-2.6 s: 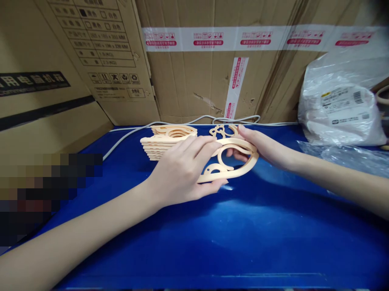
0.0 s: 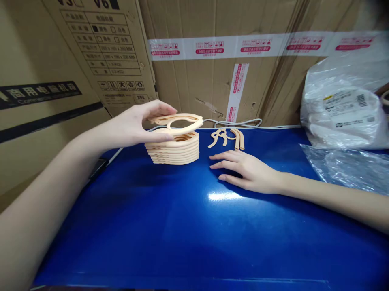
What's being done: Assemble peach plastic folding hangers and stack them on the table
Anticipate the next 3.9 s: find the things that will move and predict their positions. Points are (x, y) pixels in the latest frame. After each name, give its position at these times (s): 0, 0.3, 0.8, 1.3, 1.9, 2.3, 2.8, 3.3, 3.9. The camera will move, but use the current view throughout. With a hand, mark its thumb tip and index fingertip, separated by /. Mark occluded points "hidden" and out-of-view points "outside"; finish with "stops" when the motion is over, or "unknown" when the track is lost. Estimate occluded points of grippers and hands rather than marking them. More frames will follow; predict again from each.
peach plastic folding hanger: (176, 124) (176, 132) stops
pair of curved peach hanger arms: (239, 137) (239, 137) (239, 137) (239, 137) (239, 137) (239, 137) (239, 137) (242, 138) (261, 157)
left hand: (175, 136)/(177, 114) (174, 143)/(178, 123) (174, 144)/(179, 124) (175, 143)/(179, 124) (174, 144)/(179, 125) (177, 143)/(181, 113) (218, 180)/(225, 165) (216, 180)/(220, 169) (216, 180)/(220, 169)
right hand: (222, 179)/(211, 171) (222, 179)/(210, 170) (222, 179)/(210, 170) (221, 178)/(210, 170) (221, 179)/(211, 170) (221, 178)/(210, 170) (233, 145)/(230, 149) (236, 143)/(240, 140) (254, 145)/(265, 148)

